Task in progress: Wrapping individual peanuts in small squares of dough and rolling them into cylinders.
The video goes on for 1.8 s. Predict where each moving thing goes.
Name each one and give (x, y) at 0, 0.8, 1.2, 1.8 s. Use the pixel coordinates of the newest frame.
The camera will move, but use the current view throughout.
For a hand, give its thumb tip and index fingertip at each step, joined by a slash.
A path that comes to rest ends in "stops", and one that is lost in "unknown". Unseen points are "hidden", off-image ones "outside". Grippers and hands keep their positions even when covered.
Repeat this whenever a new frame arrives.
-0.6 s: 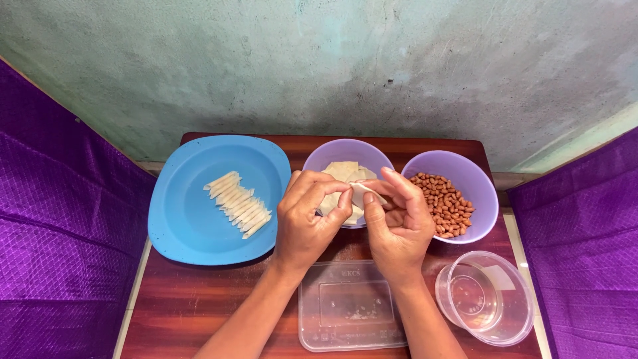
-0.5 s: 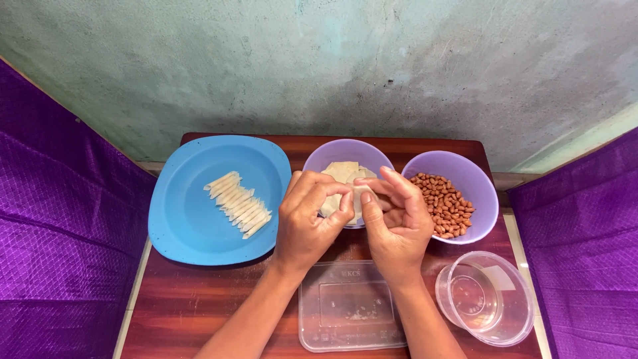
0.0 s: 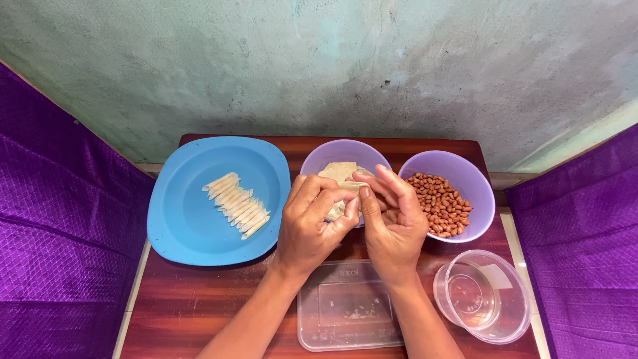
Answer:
small pale dough square: (354, 187) (345, 193) (283, 193) (270, 194)
left hand: (353, 198)/(354, 198) (346, 189)/(347, 173) (276, 186)/(275, 157) (251, 190)/(247, 157)
right hand: (365, 191)/(381, 166) (360, 191)/(374, 159) (286, 195)/(296, 144) (282, 194)/(290, 153)

